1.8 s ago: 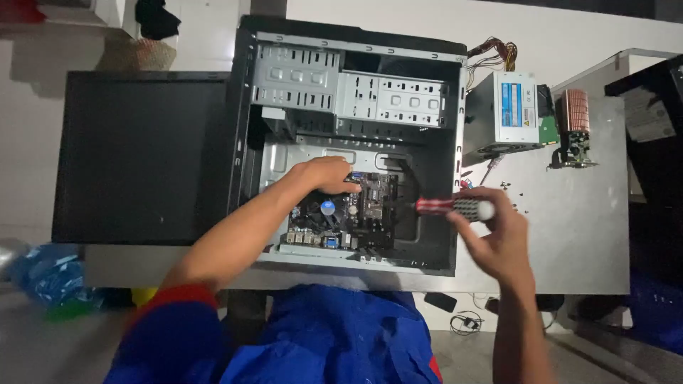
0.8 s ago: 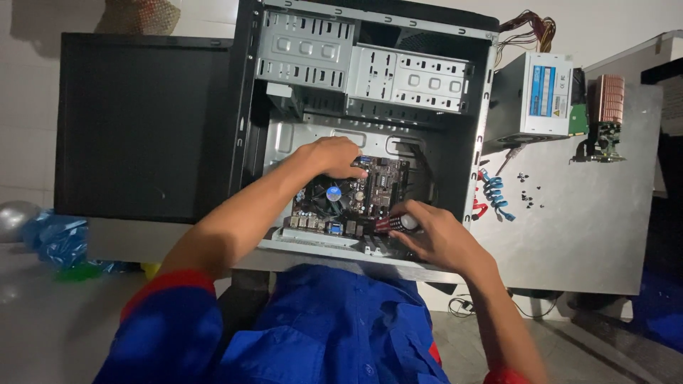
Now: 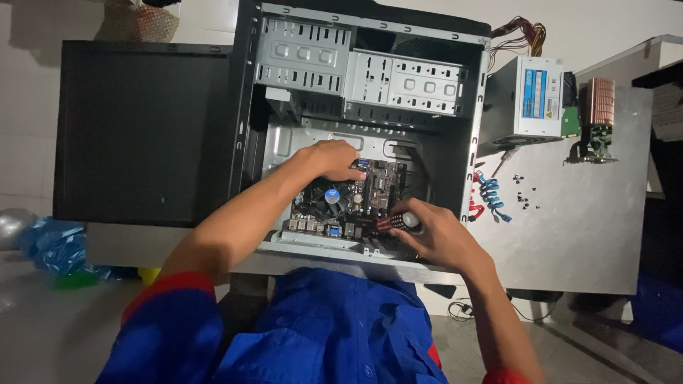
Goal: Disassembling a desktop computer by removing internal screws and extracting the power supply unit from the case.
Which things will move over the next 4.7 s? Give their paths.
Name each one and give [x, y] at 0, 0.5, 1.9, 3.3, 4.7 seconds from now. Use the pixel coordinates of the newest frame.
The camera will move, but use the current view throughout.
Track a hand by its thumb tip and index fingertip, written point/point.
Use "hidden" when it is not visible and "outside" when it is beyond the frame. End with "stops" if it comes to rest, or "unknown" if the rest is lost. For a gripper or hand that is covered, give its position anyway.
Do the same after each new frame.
red and black screwdriver with white cap: [393, 222] [373, 234] [375, 239] [372, 234] [370, 241]
left hand: [364, 177]/[355, 159] [365, 180]/[355, 164] [365, 243]/[392, 237] [368, 245]/[387, 242] [363, 244]/[376, 246]
right hand: [392, 234]/[391, 211] [382, 252]/[371, 234] [387, 254]/[381, 250] [377, 254]/[379, 237] [380, 261]/[361, 252]

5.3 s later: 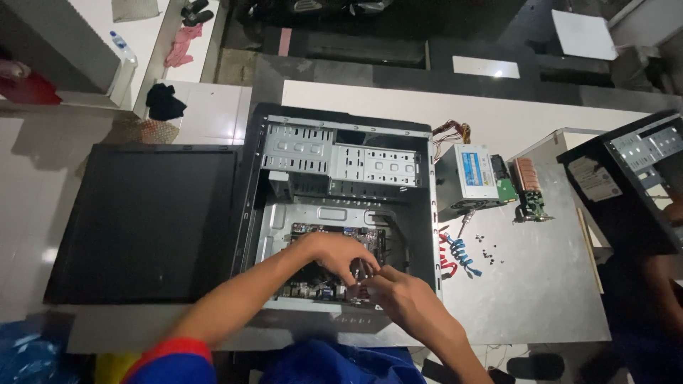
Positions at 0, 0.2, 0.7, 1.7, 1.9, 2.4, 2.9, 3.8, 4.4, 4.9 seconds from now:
red and black screwdriver with white cap: [364, 283] [363, 287] [358, 288] [357, 294] [355, 292] [356, 290] [354, 286] stops
left hand: [354, 288]/[379, 274] [357, 274]/[363, 262] [355, 300]/[364, 283] [364, 316]/[353, 294] [365, 306]/[358, 290] [366, 306]/[359, 289] [364, 299]/[359, 284] [358, 302]/[361, 273] [355, 296]/[364, 279] [353, 299]/[364, 273]
right hand: [375, 293]/[363, 289] [363, 305]/[363, 294] [351, 299]/[368, 285] [363, 303]/[364, 293] [357, 302]/[365, 288] [362, 303]/[362, 291] [356, 300]/[358, 285] [358, 298]/[356, 279] [356, 299]/[352, 278] [355, 297]/[361, 281]

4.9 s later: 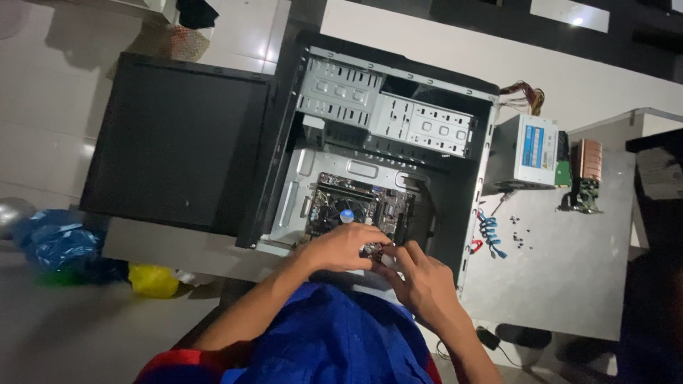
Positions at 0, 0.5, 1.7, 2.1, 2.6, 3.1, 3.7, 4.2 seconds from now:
red and black screwdriver with white cap: [378, 254] [379, 261] [384, 260] [380, 259] [381, 262] [379, 263] [381, 265] [429, 227]
left hand: [375, 266]/[391, 242] [343, 235]/[343, 213] [342, 234]/[341, 214] [342, 231]/[339, 210] stops
right hand: [378, 267]/[388, 253] [375, 272]/[381, 254] [375, 266]/[394, 255] [379, 273]/[377, 256] [380, 276]/[377, 257] [379, 273]/[381, 255] [379, 274]/[382, 256] [432, 237]/[439, 220]

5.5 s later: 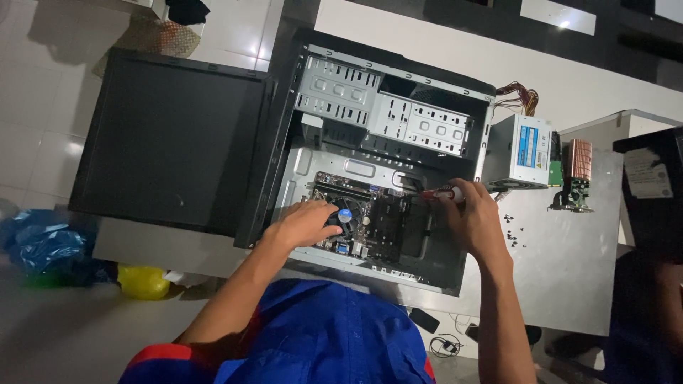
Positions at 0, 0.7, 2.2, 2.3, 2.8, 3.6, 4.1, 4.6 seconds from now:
red and black screwdriver with white cap: [439, 194] [431, 191] [428, 186] [428, 188] [427, 189] [425, 192] [406, 186] [404, 184]
right hand: [444, 199]/[449, 183] [438, 201]/[437, 179] [427, 191]/[438, 178] [427, 194]/[438, 179] [424, 195]/[436, 180] [425, 199]/[433, 182] [407, 194]/[413, 175] [405, 192]/[411, 173]

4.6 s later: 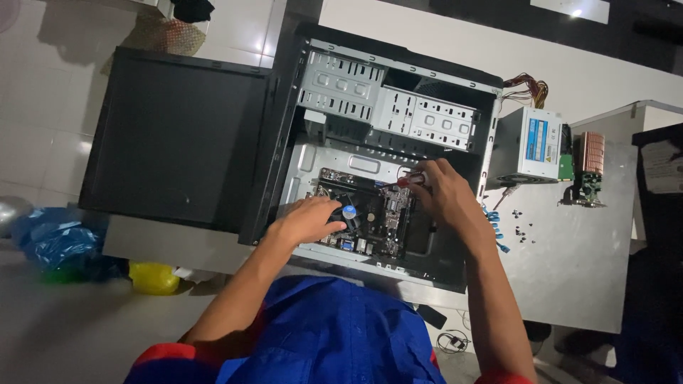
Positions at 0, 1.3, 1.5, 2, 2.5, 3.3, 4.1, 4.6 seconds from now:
red and black screwdriver with white cap: [410, 180] [409, 177] [402, 178] [405, 174] [420, 171] [339, 153] [333, 156] [315, 159]
left hand: [344, 223]/[339, 207] [344, 224]/[339, 205] [344, 224]/[339, 205] [343, 225]/[339, 206] [343, 223]/[340, 205] [343, 223]/[335, 204] [343, 222]/[333, 209] [334, 212]/[322, 225]
right hand: [411, 188]/[417, 169] [398, 181]/[423, 167] [402, 185]/[407, 166] [396, 180]/[420, 169] [409, 171]/[441, 171] [340, 162]/[340, 139] [334, 166]/[327, 148] [312, 166]/[319, 149]

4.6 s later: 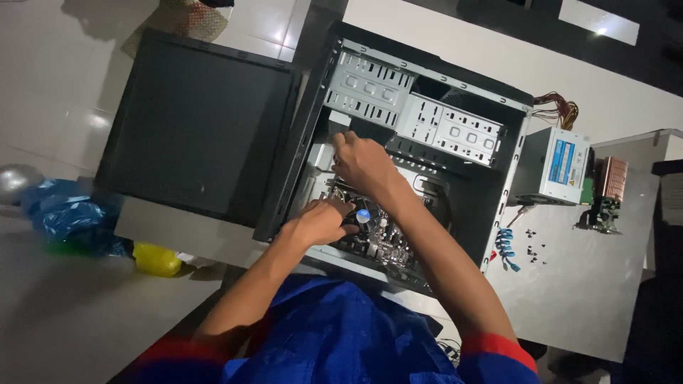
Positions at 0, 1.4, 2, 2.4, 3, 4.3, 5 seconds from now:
red and black screwdriver with white cap: [337, 160] [345, 156] [339, 193] [335, 203] [337, 202] [337, 204] hidden
left hand: [352, 215]/[338, 227] [293, 189]/[300, 161] [297, 184]/[298, 151] stops
right hand: [334, 167]/[342, 151] [337, 169]/[351, 148] [328, 211]/[337, 190] [331, 219]/[333, 199] [328, 218]/[333, 198] [331, 220]/[334, 201] [319, 227]/[319, 222]

